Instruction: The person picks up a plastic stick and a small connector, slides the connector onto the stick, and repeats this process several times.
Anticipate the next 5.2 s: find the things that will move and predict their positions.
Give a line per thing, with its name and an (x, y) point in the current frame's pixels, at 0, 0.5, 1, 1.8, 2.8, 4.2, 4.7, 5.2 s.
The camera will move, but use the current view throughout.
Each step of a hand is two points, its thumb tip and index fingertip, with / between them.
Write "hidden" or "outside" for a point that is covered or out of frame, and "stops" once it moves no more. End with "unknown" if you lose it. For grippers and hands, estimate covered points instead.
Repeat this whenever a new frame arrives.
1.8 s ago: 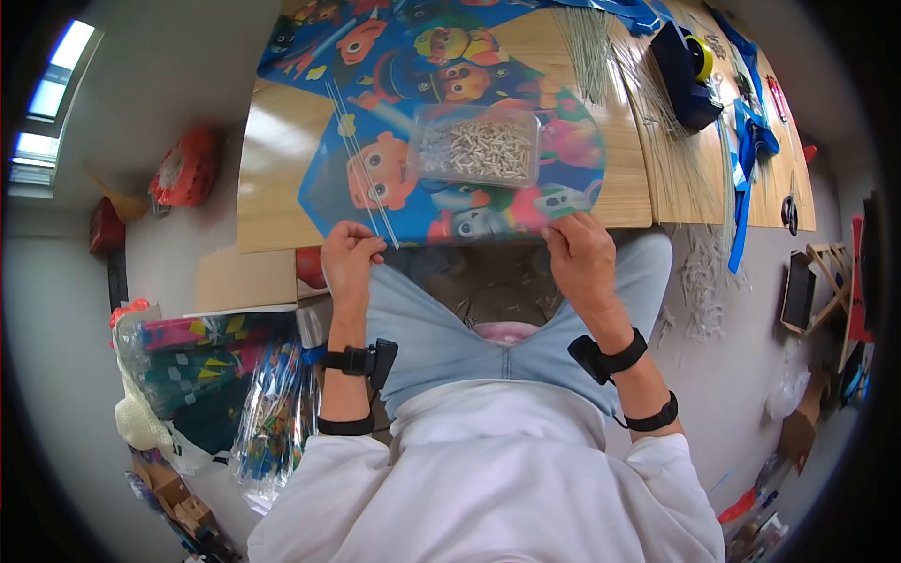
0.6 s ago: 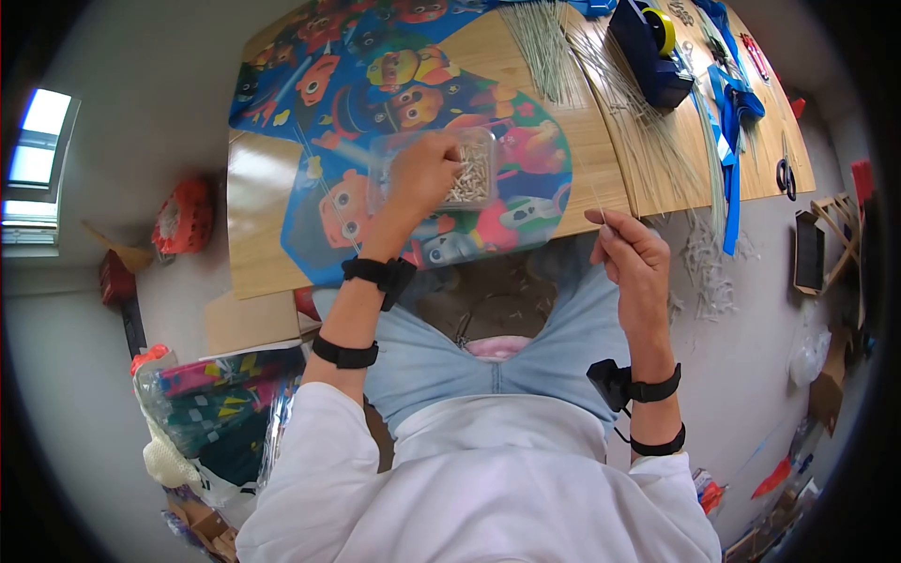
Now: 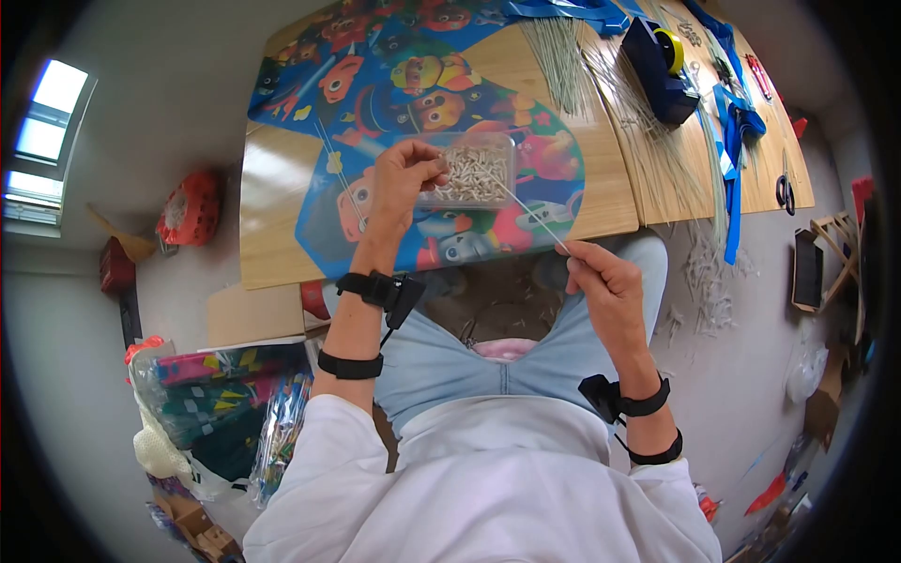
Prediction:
thin white plastic stick: (563, 246) (560, 236) (516, 230) (511, 227) (535, 265) (517, 281) (489, 262) hidden
small white connector: (441, 163) (452, 178) (514, 246) (475, 224) (425, 204) (480, 264) (501, 268) hidden
left hand: (441, 159)/(439, 155) (462, 194)/(466, 172) (504, 251)/(504, 228) (477, 229)/(469, 221) (419, 213)/(419, 201) (476, 267)/(474, 245) (496, 270)/(495, 256) (382, 277)/(374, 278)
right hand: (573, 263)/(564, 248) (571, 253)/(563, 239) (527, 241)/(529, 244) (518, 243)/(508, 234) (563, 292)/(541, 259) (529, 293)/(526, 275) (533, 282)/(532, 280) (636, 155)/(640, 139)

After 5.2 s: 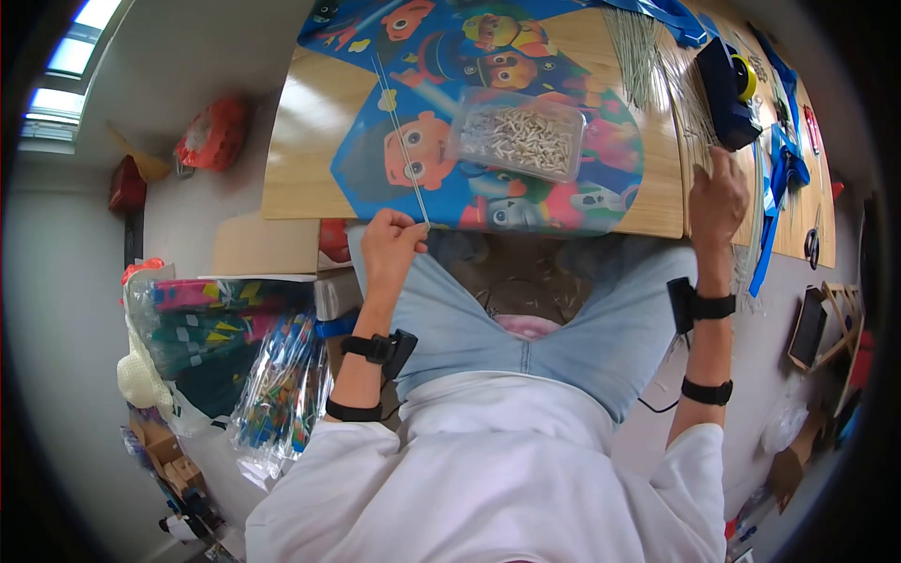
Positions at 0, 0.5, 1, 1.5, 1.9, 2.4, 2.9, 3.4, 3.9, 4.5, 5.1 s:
thin white plastic stick: (398, 144) (398, 145) (641, 196) (734, 201) (719, 224) (668, 254) (652, 274) (659, 270) (655, 284) (652, 279) (635, 275)
small white connector: hidden hidden hidden hidden hidden (522, 148) (519, 166) (523, 174) (526, 183) (521, 188) (509, 186)
left hand: (422, 227)/(413, 227) (424, 225)/(416, 221) (543, 257)/(549, 246) (543, 155)/(553, 147) (543, 141)/(549, 137) (524, 154)/(524, 137) (516, 171)/(515, 156) (516, 178)/(522, 164) (520, 190)/(526, 170) (517, 194)/(509, 156) (504, 192)/(495, 157)
right hand: (701, 167)/(708, 153) (615, 220)/(618, 214) (647, 164)/(631, 144) (718, 212)/(709, 188) (688, 234)/(678, 215) (641, 276)/(634, 259) (627, 285)/(625, 270) (637, 287)/(633, 265) (628, 292)/(624, 281) (632, 287)/(628, 277) (612, 276)/(611, 275)

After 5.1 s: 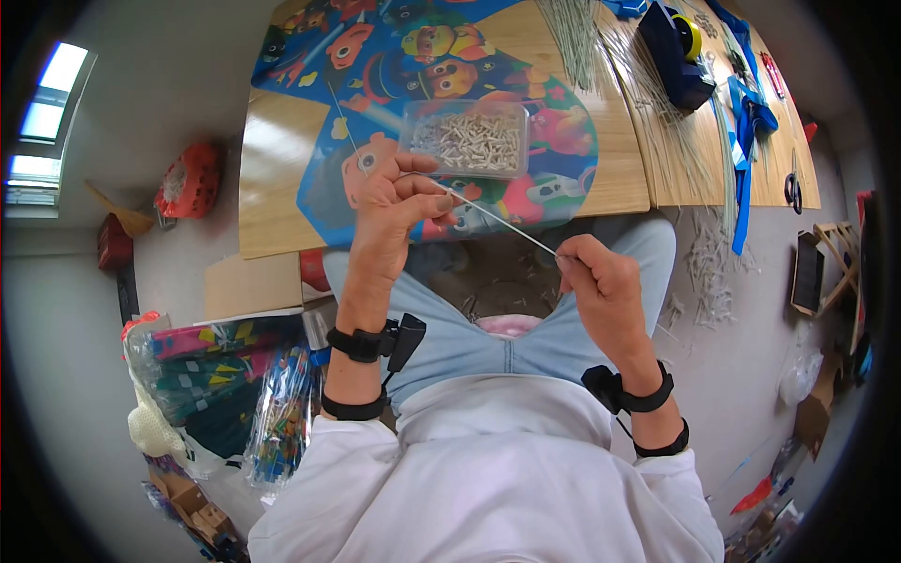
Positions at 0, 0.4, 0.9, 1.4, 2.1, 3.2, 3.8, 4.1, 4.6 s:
thin white plastic stick: (556, 255) (544, 253) (524, 232) (527, 242) (521, 241) (666, 114) hidden hidden hidden
thin white plastic stick: (355, 149) (355, 149) (355, 149) (355, 149) (355, 149) (359, 161) (537, 184) (664, 121) (636, 213)
small white connector: (450, 191) (489, 217) (447, 188) (444, 186) (439, 184) hidden hidden hidden hidden
left hand: (445, 198)/(434, 166) (481, 220)/(471, 183) (440, 194)/(425, 167) (435, 191)/(422, 164) (428, 188)/(418, 162) (392, 239)/(378, 241) (515, 272)/(510, 263) (486, 165)/(490, 155) (499, 159)/(502, 152)
right hand: (570, 261)/(567, 260) (550, 258)/(551, 256) (587, 271)/(587, 268) (584, 280)/(582, 283) (576, 281)/(573, 282) (671, 133)/(676, 121) (542, 113)/(531, 92) (664, 144)/(655, 115) (638, 229)/(633, 206)

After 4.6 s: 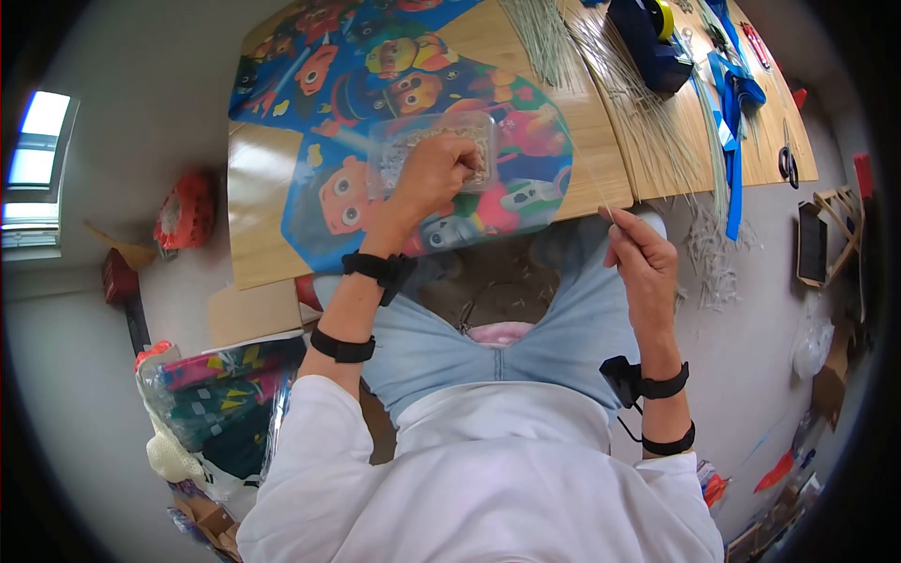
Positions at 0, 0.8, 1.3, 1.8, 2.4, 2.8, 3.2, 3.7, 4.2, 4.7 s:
thin white plastic stick: (611, 215) (541, 218) (512, 232) (501, 236) (521, 276) (519, 274) (518, 275) (520, 277) (518, 287) (519, 311)
small white connector: hidden (498, 207) (502, 239) (496, 246) (410, 207) (413, 207) (411, 207) (414, 207) (411, 215) (405, 249)
left hand: (467, 173)/(469, 164) (489, 211)/(486, 208) (501, 246)/(496, 233) (486, 247)/(488, 238) (403, 213)/(414, 195) (406, 213)/(417, 197) (403, 212)/(413, 197) (406, 216)/(415, 199) (405, 221)/(413, 206) (393, 254)/(407, 242)
right hand: (613, 233)/(606, 209) (547, 229)/(539, 218) (513, 236)/(507, 247) (509, 240)/(509, 240) (557, 297)/(537, 269) (548, 292)/(531, 269) (544, 290)/(530, 268) (544, 295)/(529, 272) (542, 299)/(527, 277) (546, 309)/(534, 297)

